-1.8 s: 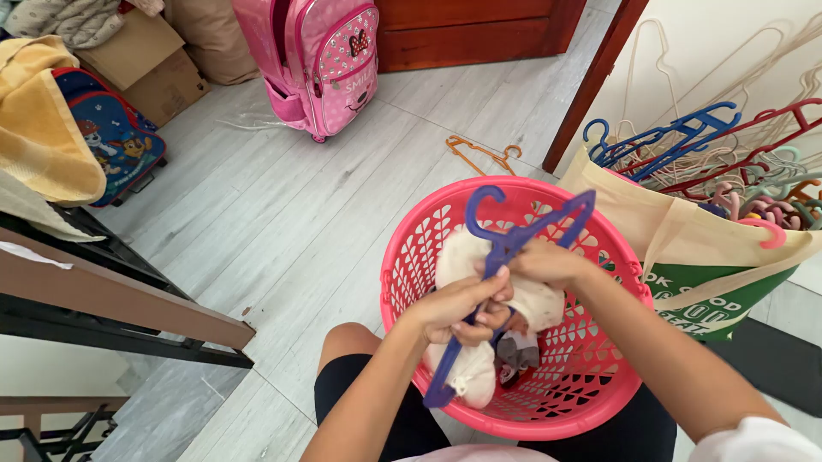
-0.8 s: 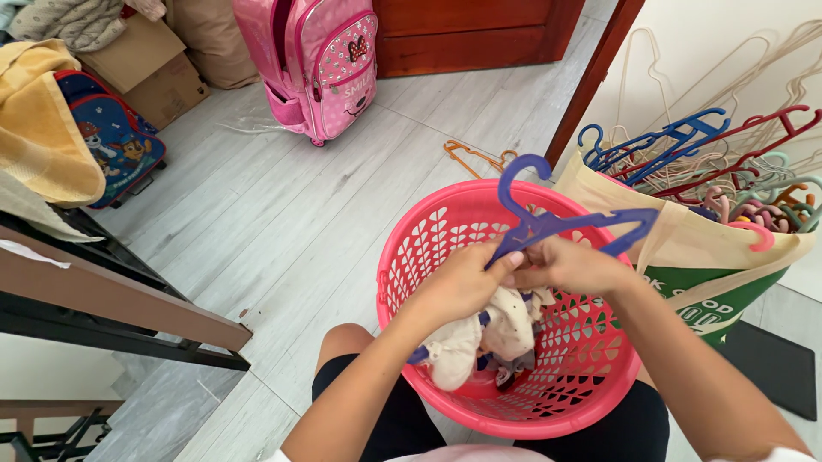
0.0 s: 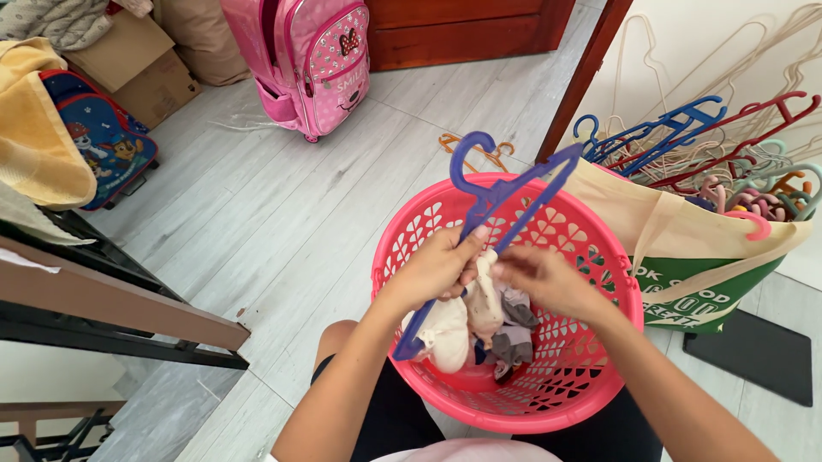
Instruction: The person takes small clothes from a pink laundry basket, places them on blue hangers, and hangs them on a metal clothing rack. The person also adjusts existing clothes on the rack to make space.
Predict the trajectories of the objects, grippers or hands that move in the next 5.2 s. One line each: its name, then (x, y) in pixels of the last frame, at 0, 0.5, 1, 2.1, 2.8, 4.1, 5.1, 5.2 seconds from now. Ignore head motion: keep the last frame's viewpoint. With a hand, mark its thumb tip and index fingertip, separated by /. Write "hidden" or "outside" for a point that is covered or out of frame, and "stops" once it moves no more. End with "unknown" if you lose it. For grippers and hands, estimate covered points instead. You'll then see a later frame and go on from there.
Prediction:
blue plastic hanger: (483, 216) (449, 161) (422, 141) (417, 165) (407, 171) (471, 231) (464, 231) (457, 230)
white printed underwear: hidden hidden hidden hidden (493, 304) (524, 283) (493, 320) (498, 322)
small cream garment: (443, 334) (419, 293) (398, 287) (427, 279) (411, 287) (434, 345) (452, 347) (453, 348)
cream dotted garment: (483, 295) (477, 239) (444, 230) (445, 228) (430, 237) (496, 257) (491, 235) (484, 234)
left hand: (483, 229)/(480, 260) (451, 183)/(444, 211) (420, 167)/(415, 192) (417, 193)/(419, 213) (406, 198)/(408, 219) (466, 251)/(459, 276) (488, 263)/(482, 265) (480, 260)/(474, 264)
right hand: (498, 273)/(491, 266) (481, 248)/(481, 229) (474, 278)/(464, 256) (479, 279)/(476, 250) (512, 303)/(513, 291) (510, 246)/(503, 244) (498, 358)/(483, 345) (509, 359)/(503, 361)

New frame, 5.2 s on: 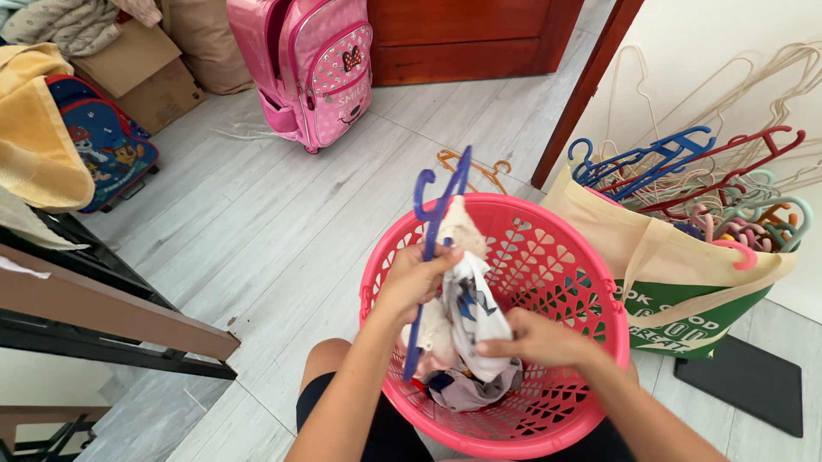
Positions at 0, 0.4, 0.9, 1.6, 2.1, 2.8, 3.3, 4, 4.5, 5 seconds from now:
blue plastic hanger: (437, 225) (436, 234) (448, 247) (449, 244) (495, 260) (500, 263) (488, 271) (483, 250) (492, 198) (518, 189)
white printed underwear: (475, 314) (545, 298) (529, 268) (538, 266) (532, 262) (529, 271) (518, 268) (503, 255) (507, 235) (528, 233)
small cream garment: (430, 339) (414, 345) (433, 348) (429, 348) (433, 363) (426, 360) (421, 354) (406, 345) (412, 305) (437, 306)
cream dotted garment: (462, 228) (450, 226) (443, 241) (448, 241) (471, 262) (471, 259) (466, 259) hidden hidden hidden
left hand: (458, 253)/(453, 258) (449, 246)/(448, 254) (488, 280)/(470, 259) (472, 258)/(466, 242) (474, 297)/(485, 271) (476, 290)/(488, 264) (478, 287)/(493, 260) (484, 312)/(497, 264) (488, 204)/(463, 153) (517, 208)/(513, 171)
right hand: (486, 352)/(481, 355) (638, 278)/(580, 280) (606, 244)/(535, 225) (586, 255)/(546, 223) (542, 260)/(528, 209) (566, 256)/(556, 261) (518, 251)/(506, 242) (506, 239)/(496, 226) (535, 128)/(525, 137) (573, 199)/(582, 189)

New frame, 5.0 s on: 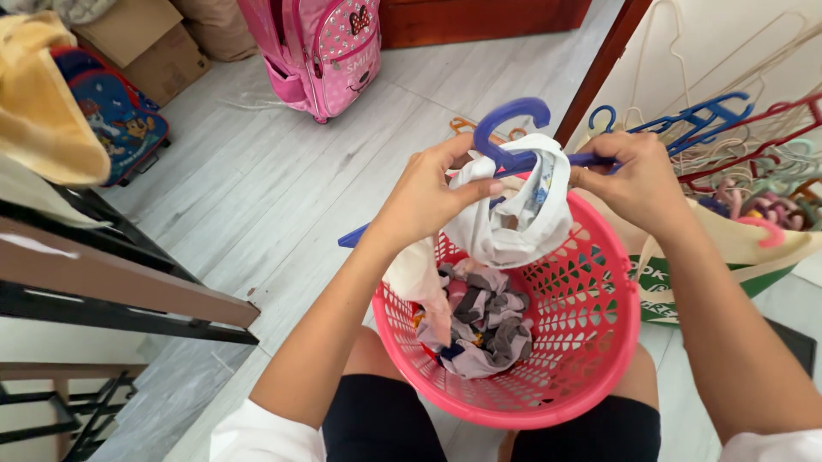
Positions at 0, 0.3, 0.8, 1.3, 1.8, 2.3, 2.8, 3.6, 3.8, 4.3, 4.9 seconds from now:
blue plastic hanger: (507, 164) (561, 158) outside outside hidden hidden hidden hidden hidden hidden hidden
white printed underwear: (514, 212) (589, 207) outside hidden hidden hidden hidden hidden hidden hidden hidden
small cream garment: (416, 280) (433, 269) (528, 286) (802, 320) outside hidden hidden hidden hidden hidden hidden
left hand: (499, 188)/(498, 147) (577, 184)/(576, 111) outside outside unknown
right hand: (567, 177)/(579, 166) (651, 167)/(674, 157) outside unknown

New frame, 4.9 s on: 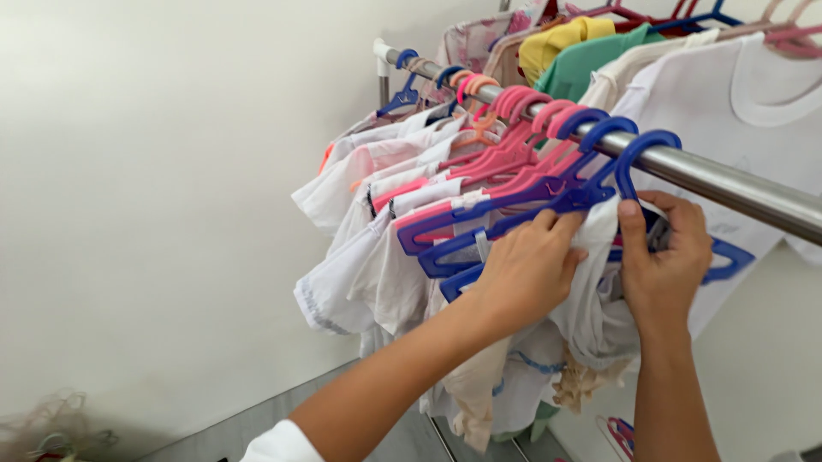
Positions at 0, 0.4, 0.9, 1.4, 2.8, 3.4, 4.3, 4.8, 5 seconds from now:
blue plastic hanger: (627, 212) (595, 241) (635, 292) stops
white printed underwear: (604, 289) (624, 269) hidden hidden hidden hidden (762, 247) stops
small cream garment: (475, 385) (486, 366) (475, 348) stops
white blouse with checked trim on pink hanger: (360, 269) (360, 269) (360, 269) (381, 275) (362, 270) (393, 298) (434, 308) stops
white shirt with red collar on pink hanger: (401, 263) hidden hidden hidden hidden hidden (498, 293) (497, 300) (532, 328)
white top with dark trim on pink hanger: (360, 218) (360, 218) (360, 218) (360, 218) (360, 218) (360, 218) (361, 220) (372, 246) (377, 250)
white shirt on peach hanger: hidden hidden hidden hidden hidden (449, 174) (399, 246) (395, 221) (395, 221)
white shirt on bright pink hanger: (340, 186) hidden hidden hidden hidden (382, 211) (370, 190) stops
white collared shirt on dark blue hanger: (321, 182) hidden hidden hidden (349, 173) (355, 176) stops
left hand: (580, 255)/(578, 217) (496, 284)/(486, 246) (284, 353)/(281, 331) (155, 370)/(169, 349) (425, 197)/(417, 142) (417, 178)/(417, 139) (452, 187)/(445, 139) (475, 250)/(493, 209) (470, 231)/(482, 204)
right hand: (624, 200)/(639, 200) (568, 245)/(601, 218) (443, 252)/(498, 214) (420, 215)/(454, 183) (423, 202)/(455, 170) (475, 202)/(506, 210) (565, 253)/(594, 236) (571, 301)/(602, 259) (636, 323)/(640, 276)

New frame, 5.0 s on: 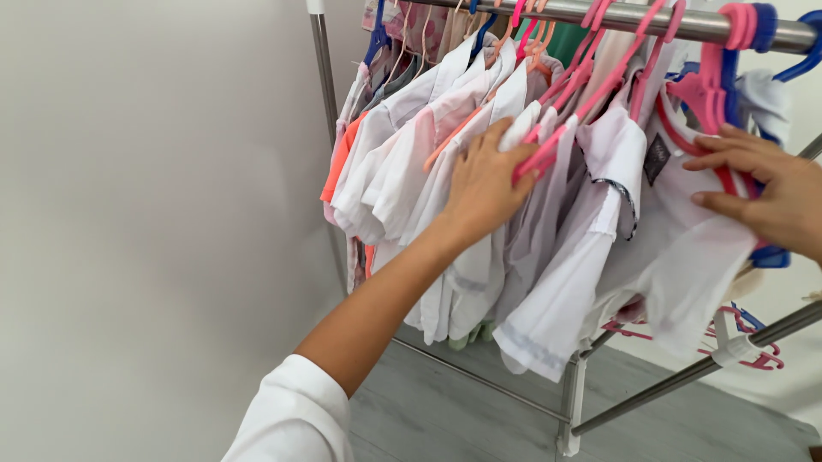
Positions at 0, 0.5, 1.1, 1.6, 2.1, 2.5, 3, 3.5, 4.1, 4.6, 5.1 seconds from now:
white blouse with checked trim on pink hanger: (581, 257) (581, 257) (581, 257) (603, 257) (560, 251) (544, 244) (526, 244) (555, 237) (555, 237) (596, 244) (671, 271)
white shirt with red collar on pink hanger: (681, 237) (703, 250) (708, 231) (650, 219) (617, 261) (653, 240) stops
pink lettered cloth on blue hanger: hidden hidden hidden hidden (620, 253) (702, 235) (701, 239) (650, 248) (650, 248) hidden hidden
white top with dark trim on pink hanger: (501, 231) (489, 232) (515, 216) (520, 246) (520, 246) (520, 246) (520, 246) (520, 246) (481, 207) (529, 216) (614, 221)
white shirt on peach hanger: (450, 193) (450, 193) (450, 193) (450, 193) (450, 193) (450, 193) (450, 193) (450, 193) (450, 193) (498, 216) (552, 219)
left hand: (533, 178)/(534, 149) (519, 185)/(517, 142) (530, 283)/(513, 250) (584, 333)/(517, 256) (513, 296)/(515, 278) (474, 285)/(470, 280) (443, 282)/(447, 284) (423, 310)/(420, 302) (420, 265)/(389, 224) (407, 248)/(385, 213) (379, 241)/(366, 211)
right hand: (699, 202)/(690, 164) (745, 199)/(749, 158) (668, 255)/(768, 220) (587, 270)/(616, 249) (608, 292)/(606, 280) (717, 301)/(711, 298) (735, 307)/(733, 311) (580, 364)/(579, 348) (439, 259)/(478, 248) (514, 272)/(546, 277) (593, 291)/(628, 297)

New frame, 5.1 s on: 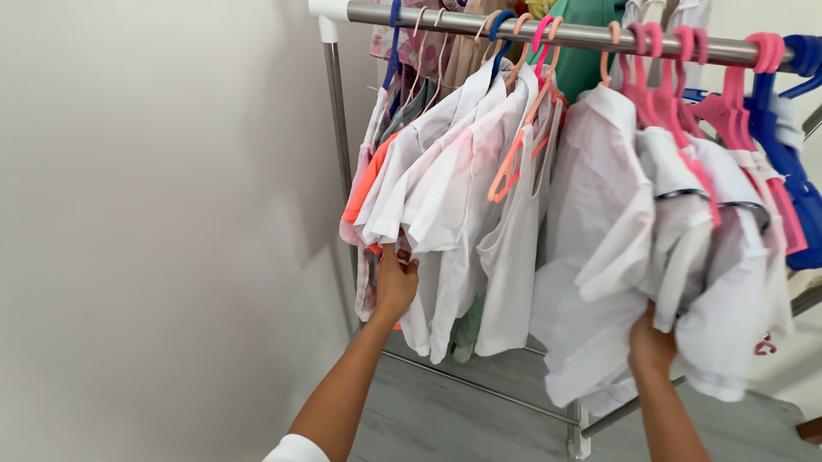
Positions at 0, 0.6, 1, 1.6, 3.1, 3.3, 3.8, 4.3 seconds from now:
blue plastic hanger: (799, 180) (799, 180) (799, 180) (799, 180) (799, 180) (799, 180) (748, 181) outside
white printed underwear: (789, 126) (789, 126) (789, 126) (789, 126) (789, 126) (789, 126) (753, 131) outside
small cream garment: (741, 281) (741, 281) (741, 281) (741, 281) hidden hidden (708, 296) (786, 308)
white blouse with checked trim on pink hanger: (726, 276) (667, 272) (638, 264) (638, 264) (638, 264) (638, 264) (654, 307) (662, 324)
white top with dark trim on pink hanger: (674, 231) (616, 225) (579, 221) (579, 221) (579, 221) (579, 221) (624, 288) (664, 274)
white shirt on peach hanger: (601, 231) (561, 218) (539, 228) (539, 228) (556, 230) (559, 242) stops
white shirt on bright pink hanger: (452, 193) (452, 193) (452, 193) (489, 196) (530, 202) (521, 208) stops
white collared shirt on dark blue hanger: (405, 173) (412, 177) (431, 165) (435, 169) (494, 196) (474, 194) (451, 187) (451, 187)
orange shirt on hanger: (367, 182) (367, 182) (367, 182) (398, 277) (423, 216) (405, 195) stops
left hand: (414, 262)/(398, 232) (356, 182)/(346, 179) (457, 159)/(448, 144) (415, 149)/(418, 126) (428, 162)/(431, 156) (486, 163)/(486, 146) (682, 192)/(677, 153) (707, 210)/(700, 182)
right hand: (633, 297)/(664, 300) (540, 340)/(555, 325) (508, 231)/(512, 211) (492, 166)/(509, 150) (531, 153)/(532, 144) (601, 131)/(603, 118) (741, 189)/(765, 151) outside

